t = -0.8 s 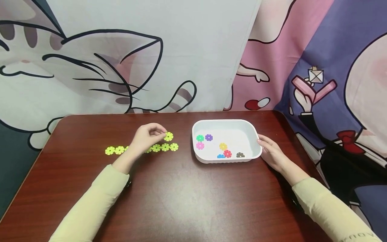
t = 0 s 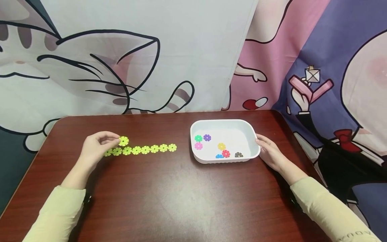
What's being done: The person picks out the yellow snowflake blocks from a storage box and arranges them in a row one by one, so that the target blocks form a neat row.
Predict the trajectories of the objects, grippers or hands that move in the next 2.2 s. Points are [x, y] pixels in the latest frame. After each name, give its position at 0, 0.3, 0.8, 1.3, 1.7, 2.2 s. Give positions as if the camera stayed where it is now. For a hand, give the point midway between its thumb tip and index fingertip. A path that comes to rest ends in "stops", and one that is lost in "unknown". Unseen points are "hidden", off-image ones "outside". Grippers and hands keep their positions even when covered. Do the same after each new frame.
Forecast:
yellow snowflake block: [123, 141] [107, 144] [94, 149] [96, 154] stops
left hand: [118, 140] [101, 144] [89, 149] [89, 152] stops

